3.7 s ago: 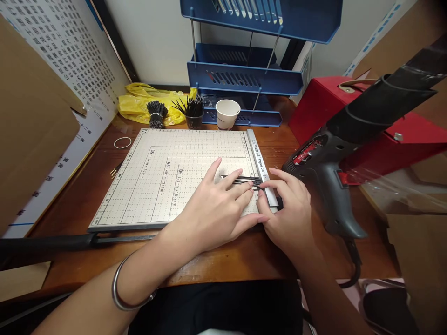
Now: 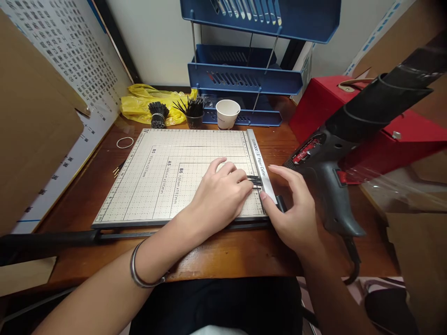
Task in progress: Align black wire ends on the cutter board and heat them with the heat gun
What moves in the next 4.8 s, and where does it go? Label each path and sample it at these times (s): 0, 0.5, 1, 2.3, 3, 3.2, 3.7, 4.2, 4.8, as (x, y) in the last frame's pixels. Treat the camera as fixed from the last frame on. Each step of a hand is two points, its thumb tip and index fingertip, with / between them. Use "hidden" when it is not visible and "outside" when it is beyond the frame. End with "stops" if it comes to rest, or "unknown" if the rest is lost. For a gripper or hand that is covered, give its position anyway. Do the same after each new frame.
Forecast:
small bunch of black wires: (251, 181) (250, 180) (252, 180) (256, 181) (250, 178) (251, 178) (253, 179) (237, 178) (256, 181)
left hand: (252, 185)/(248, 190) (244, 181)/(241, 183) (245, 176)/(242, 181) (249, 179)/(244, 183) (255, 183)/(247, 170) (253, 185)/(245, 176) (259, 198)/(255, 174) (266, 199)/(258, 173) (255, 190)/(253, 168)
right hand: (265, 191)/(268, 170) (261, 190)/(258, 188) (262, 187)/(262, 182) (263, 190)/(265, 178) (262, 188)/(264, 180) (263, 186)/(265, 177) stops

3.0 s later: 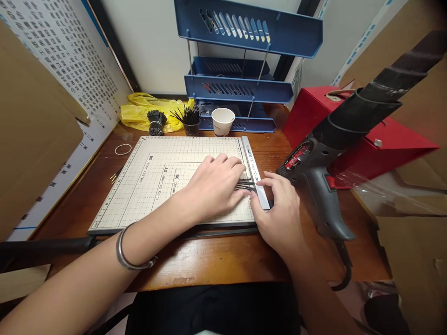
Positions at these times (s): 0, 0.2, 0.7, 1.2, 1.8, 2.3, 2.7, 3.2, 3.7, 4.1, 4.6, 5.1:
small bunch of black wires: (244, 184) (244, 184) (246, 185) (231, 184) (249, 187) (249, 186) (250, 187) (239, 187) (238, 186) (235, 186) (230, 187) (229, 187)
left hand: (248, 189)/(241, 176) (247, 191)/(239, 182) (252, 204)/(248, 180) (259, 205)/(252, 179) (249, 196)/(247, 175) (250, 200)/(247, 179) (250, 204)/(249, 181) (252, 205)/(251, 181) (254, 206)/(252, 181) (261, 208)/(254, 182) (255, 207)/(251, 179) (265, 210)/(255, 182)
right hand: (255, 194)/(257, 186) (256, 192)/(258, 183) (257, 192)/(259, 181) (264, 194)/(260, 183) (258, 196)/(259, 181) (257, 193)/(259, 181) (257, 196)/(260, 181) (259, 202)/(259, 181) (256, 194)/(259, 180) (269, 193)/(262, 181) (254, 194)/(250, 181) (266, 189)/(263, 174)

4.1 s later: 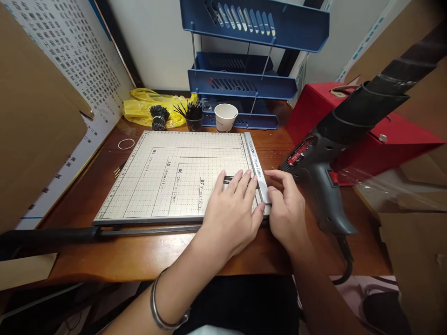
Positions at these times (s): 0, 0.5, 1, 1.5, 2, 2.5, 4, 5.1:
small bunch of black wires: (237, 181) (233, 181) (232, 181) (227, 180) (230, 176) (227, 181) (242, 183) (237, 184)
left hand: (264, 202)/(257, 176) (258, 201)/(254, 174) (268, 204)/(257, 177) (274, 205)/(258, 176) (249, 198)/(251, 158) (249, 205)/(255, 168) (259, 213)/(243, 183) (258, 214)/(242, 181)
right hand: (272, 187)/(265, 175) (256, 188)/(253, 176) (268, 184)/(266, 169) (266, 178)/(261, 170) (255, 173)/(252, 157) (248, 176)/(250, 163) (249, 178)/(249, 184) (243, 179)/(244, 184)

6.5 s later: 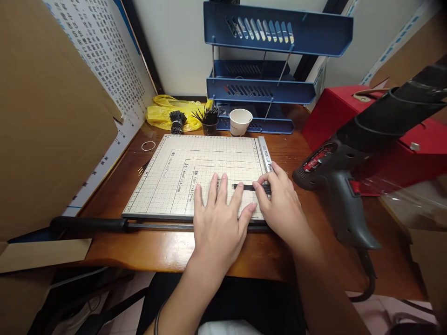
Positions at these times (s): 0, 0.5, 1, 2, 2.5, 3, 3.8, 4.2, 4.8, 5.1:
small bunch of black wires: (249, 187) (249, 187) (247, 188) (245, 187) (245, 188) (250, 189) (261, 187) stops
left hand: (252, 204)/(242, 183) (260, 210)/(243, 183) (260, 210)/(237, 180) (256, 213)/(231, 181) (260, 214)/(231, 182) (276, 221)/(249, 182) (287, 238)/(255, 187) (287, 240)/(255, 186) (289, 241)/(256, 185) (290, 237)/(257, 184)
right hand: (255, 185)/(257, 188) (253, 182)/(258, 187) (252, 185)/(258, 187) (253, 183)/(258, 187) (253, 183)/(258, 187) (253, 184)/(258, 187) (267, 193)/(271, 172) (265, 189)/(271, 172) (269, 191)/(263, 187) (272, 191)/(266, 185)

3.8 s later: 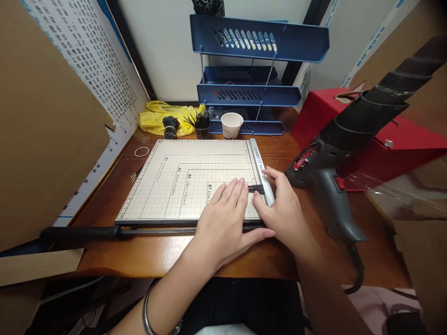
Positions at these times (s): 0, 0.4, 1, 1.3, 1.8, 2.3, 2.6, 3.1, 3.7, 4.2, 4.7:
right hand: (258, 193)/(262, 173) (257, 190)/(262, 173) (261, 192)/(255, 188) (263, 191)/(258, 186) (261, 193)/(255, 187) (260, 194)/(254, 186) (254, 187)/(263, 166) (260, 190)/(260, 165) (257, 192)/(263, 166) (262, 195)/(264, 168) (258, 194)/(264, 171)

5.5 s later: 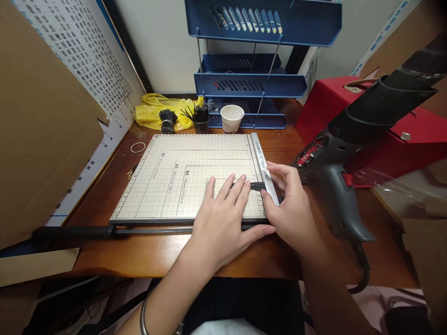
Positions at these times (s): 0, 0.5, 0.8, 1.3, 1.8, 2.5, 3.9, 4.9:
right hand: (265, 193)/(267, 168) (264, 193)/(266, 170) (262, 191)/(266, 169) (262, 190)/(267, 169) (263, 189)/(270, 168) (264, 186)/(258, 184) (265, 181)/(265, 159) (255, 180)/(257, 169)

